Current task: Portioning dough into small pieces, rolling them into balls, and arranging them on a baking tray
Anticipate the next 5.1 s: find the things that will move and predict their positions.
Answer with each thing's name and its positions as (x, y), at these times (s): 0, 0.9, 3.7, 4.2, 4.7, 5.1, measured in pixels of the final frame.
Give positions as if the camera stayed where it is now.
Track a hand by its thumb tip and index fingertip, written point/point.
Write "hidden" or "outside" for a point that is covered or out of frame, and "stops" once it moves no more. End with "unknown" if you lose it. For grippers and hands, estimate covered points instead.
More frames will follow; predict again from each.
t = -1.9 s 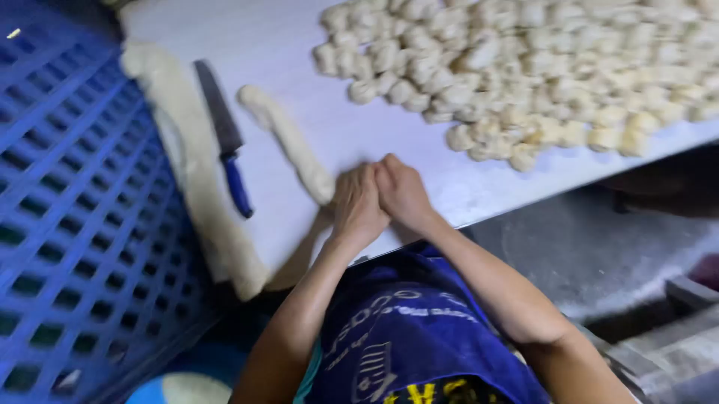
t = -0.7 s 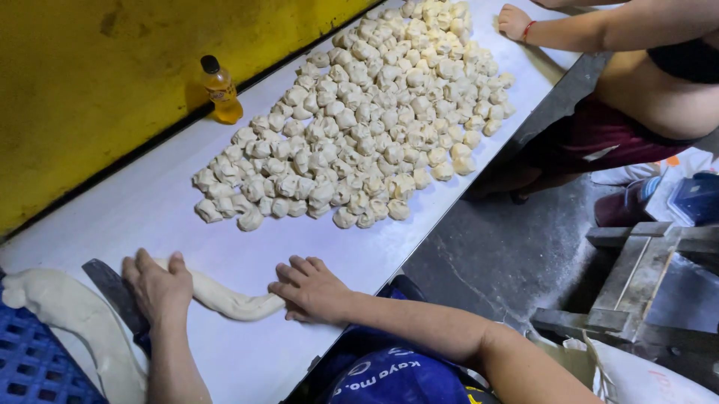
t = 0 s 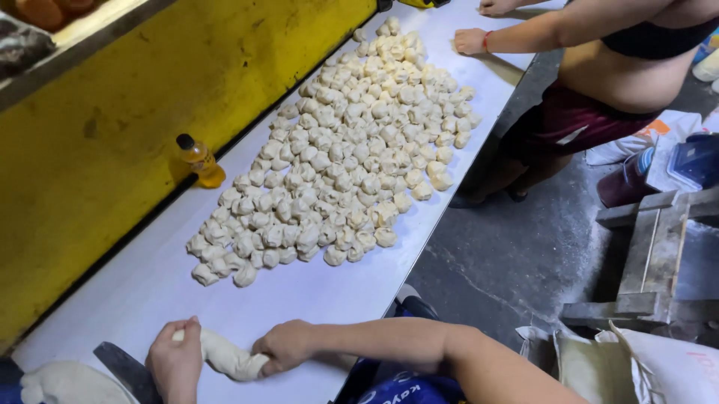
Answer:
short dough rope: (222, 355) (289, 343) (307, 338) stops
dark smartphone: hidden hidden outside outside outside (434, 64)
left hand: (194, 321)/(193, 329) (342, 312)/(346, 309) unknown
right hand: (261, 377)/(255, 360) (358, 309)/(347, 275) outside outside (393, 9)/outside (429, 66)/(429, 52)

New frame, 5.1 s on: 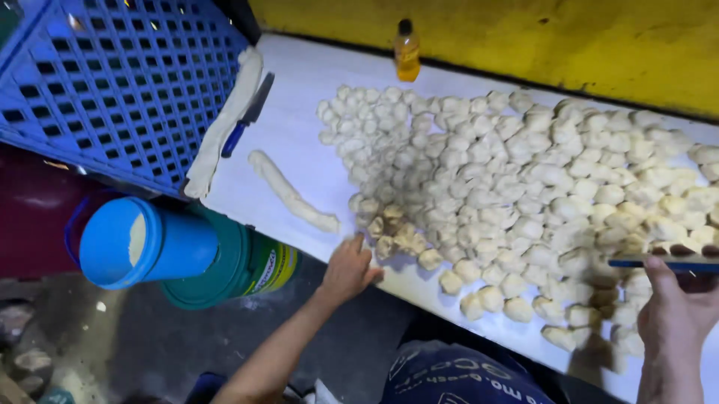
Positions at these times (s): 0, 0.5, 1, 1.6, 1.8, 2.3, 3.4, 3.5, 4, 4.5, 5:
short dough rope: (290, 198) (290, 198) (290, 198) (290, 198) (290, 198) (290, 198) (290, 198) (290, 198) (290, 198) (288, 201) (293, 224)
dark smartphone: (665, 264) (475, 281) (366, 245) (308, 32) (323, 21) (332, 15) (318, 19) stops
left hand: (381, 272)/(365, 261) (363, 255)/(354, 255) (360, 248)/(353, 250) (207, 156)/(209, 165) (229, 164)/(233, 169) (232, 161)/(235, 167) (233, 161)/(231, 170) (234, 161)/(231, 170) (213, 147)/(216, 158) (272, 202)/(279, 181) (280, 246)/(281, 209)
right hand: (654, 255)/(692, 250) (453, 288)/(487, 263) (351, 256)/(380, 232) (305, 44)/(324, 37) (319, 29)/(337, 25) (328, 31)/(351, 29) (326, 28)/(342, 32) (327, 33)/(344, 34) (309, 83)/(310, 70) (284, 220)/(305, 202) (291, 257)/(312, 224)

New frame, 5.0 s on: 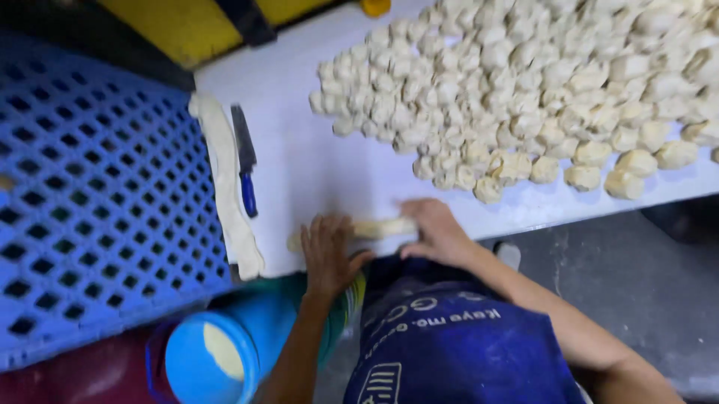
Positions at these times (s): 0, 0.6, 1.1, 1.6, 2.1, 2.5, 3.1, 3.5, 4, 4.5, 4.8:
short dough rope: (365, 230) (357, 228) (348, 239) (346, 230) (347, 238) (342, 235) (331, 230) (337, 231) (327, 226) (331, 224) (319, 226)
left hand: (372, 258)/(348, 223) (400, 240)/(393, 224) (387, 243)/(383, 218) (401, 205)/(402, 207) (381, 225)/(374, 211) (380, 229)/(379, 210) (359, 225)/(356, 216) (381, 214)/(383, 210) (350, 227)/(346, 212) (356, 204)/(353, 192) (339, 227)/(334, 213)
right hand: (397, 260)/(394, 214) (409, 240)/(412, 216) (399, 212)/(400, 219) (393, 209)/(399, 215) (383, 183)/(391, 174) (379, 196)/(387, 205) (364, 202)/(369, 198) (372, 211)/(376, 221) (350, 206)/(358, 206) (292, 313)/(295, 307) (333, 206)/(340, 204)

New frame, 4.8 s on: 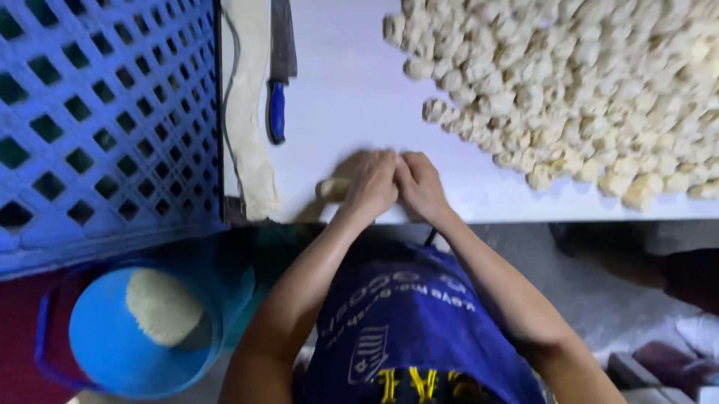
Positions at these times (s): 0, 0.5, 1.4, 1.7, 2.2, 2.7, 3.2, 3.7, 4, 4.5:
short dough rope: (359, 183) (358, 169) (369, 170) (366, 174) (386, 151) (385, 167) (404, 178) (373, 168) (367, 173) (394, 180)
small dough ball: hidden hidden hidden hidden hidden hidden hidden (406, 168) (421, 116) (421, 116)
left hand: (395, 188)/(392, 171) (402, 138)/(389, 152) (417, 171)/(401, 145) (381, 185)/(375, 169) (403, 154)/(403, 155) (382, 186)/(376, 153) (414, 184)/(410, 164) (395, 163)/(378, 137) (363, 188)/(358, 157) (394, 198)/(388, 145)
right hand: (406, 163)/(404, 163) (374, 278)/(370, 278) (395, 247)/(400, 244) (394, 157)/(392, 156) (416, 209)/(412, 223) (397, 188)/(404, 154) (414, 154)/(416, 163) (397, 196)/(391, 168) (376, 190)/(377, 158) (404, 158)/(400, 163)

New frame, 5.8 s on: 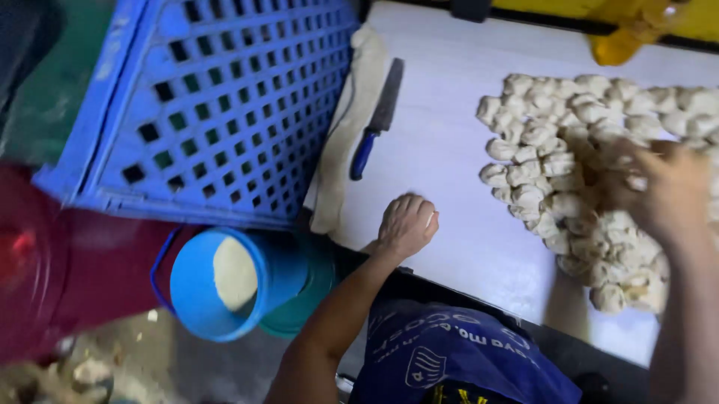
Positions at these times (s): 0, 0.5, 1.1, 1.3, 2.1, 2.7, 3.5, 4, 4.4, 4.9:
short dough rope: (420, 220) (405, 219) hidden hidden hidden hidden hidden hidden hidden hidden
long dough strip: (348, 129) (348, 129) (343, 128) (353, 121) (454, 208) (444, 242) (455, 256) (434, 249) (448, 224) (438, 241)
left hand: (435, 213)/(427, 214) (427, 210)/(417, 208) (337, 198)/(311, 179) (343, 196)/(311, 174) (304, 214)/(310, 182) (382, 154)/(361, 130) (399, 226)/(383, 206) (379, 223)/(387, 201) (405, 168)/(407, 150) (396, 207)/(398, 180)
right hand: (609, 178)/(603, 149) (407, 218)/(403, 219) (353, 52)/(351, 34) (367, 50)/(365, 32) (629, 269)/(651, 212) (420, 260)/(427, 233) (392, 242)/(406, 210) (388, 247)/(398, 212) (401, 195)/(411, 169) (397, 234)/(414, 202)

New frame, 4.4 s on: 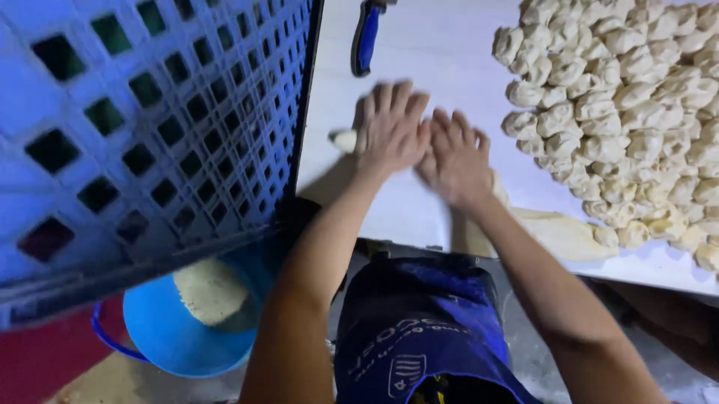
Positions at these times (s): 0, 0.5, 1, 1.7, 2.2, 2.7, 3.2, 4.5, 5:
long dough strip: (483, 185) (477, 214) (494, 211) (511, 207) (368, 200) (381, 187) (372, 188) (363, 214) (361, 202)
left hand: (430, 126)/(426, 101) (429, 177)/(422, 142) (417, 191)/(418, 159) (519, 209)/(482, 202) (438, 224)/(441, 194) (473, 243)/(487, 213) (490, 196)/(489, 161) (483, 251)/(485, 202) (494, 242)/(500, 224)
right hand: (424, 159)/(429, 126) (423, 206)/(440, 166) (466, 212)/(482, 191) (544, 217)/(543, 207) (444, 232)/(457, 198) (480, 244)/(497, 214) (497, 199)/(512, 175) (519, 241)/(549, 208) (522, 214)/(504, 214)

